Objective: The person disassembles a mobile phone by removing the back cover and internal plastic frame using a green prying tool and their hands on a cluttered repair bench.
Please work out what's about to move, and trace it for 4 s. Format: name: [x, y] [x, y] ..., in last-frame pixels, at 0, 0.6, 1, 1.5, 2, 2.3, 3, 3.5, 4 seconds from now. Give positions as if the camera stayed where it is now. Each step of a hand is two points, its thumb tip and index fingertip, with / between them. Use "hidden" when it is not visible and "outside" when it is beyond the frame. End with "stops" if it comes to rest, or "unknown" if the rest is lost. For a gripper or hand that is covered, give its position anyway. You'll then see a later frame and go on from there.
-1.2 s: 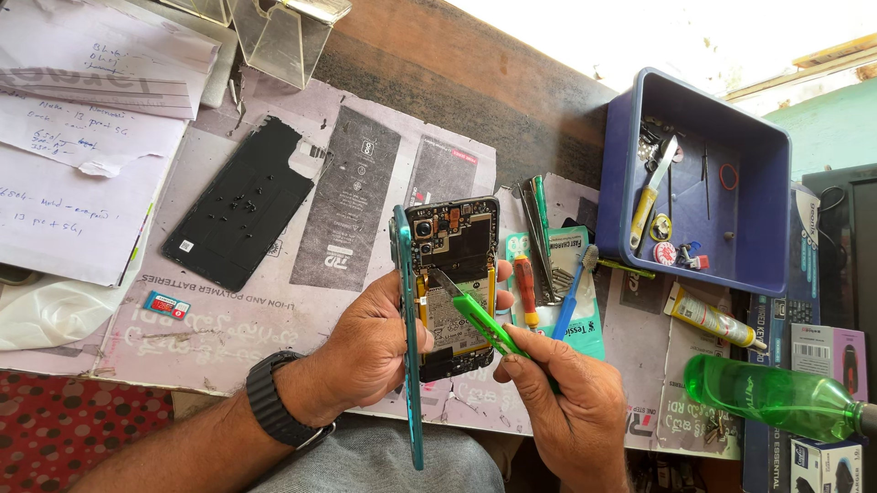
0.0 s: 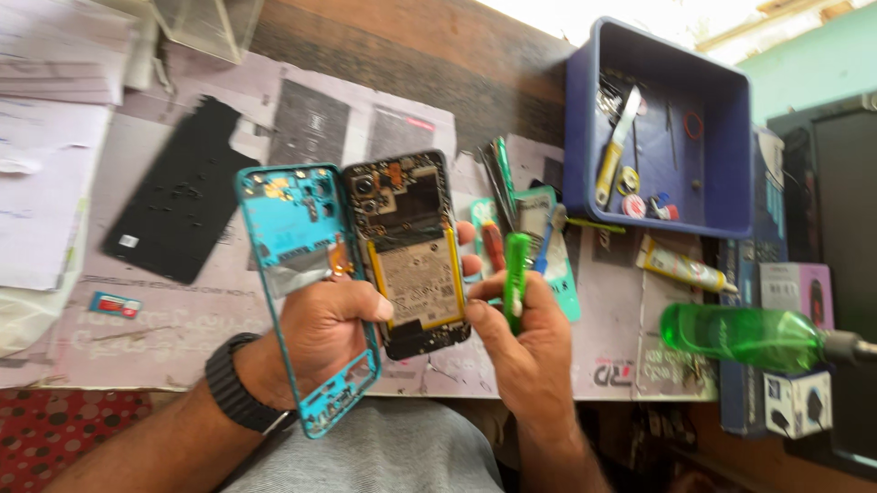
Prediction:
teal plastic phone frame: [307, 294] [272, 281] [177, 303] [304, 287] [294, 296] [310, 309] [378, 308] [377, 300] [370, 300]
phone body with exposed battery: [410, 255] [447, 262] [451, 280] [428, 277] [432, 279] [423, 283] stops
green prying tool: [515, 278] [551, 277] [550, 292] [515, 290] [488, 289] [503, 283] [512, 216] [509, 221] [501, 222]
left hand: [391, 307]/[448, 242] [356, 298]/[394, 191] [291, 311]/[343, 206] [357, 340]/[442, 289] [364, 335]/[419, 310] [364, 368]/[426, 346] [358, 344]/[422, 322] [339, 267]/[354, 279] [342, 278]/[345, 286]
right hand: [475, 308]/[482, 297] [500, 307]/[506, 284] [502, 319]/[510, 299] [471, 314]/[478, 291] [464, 317]/[478, 295] [467, 305]/[478, 288] [467, 248]/[465, 245] [465, 250]/[463, 248] [469, 244]/[460, 240]

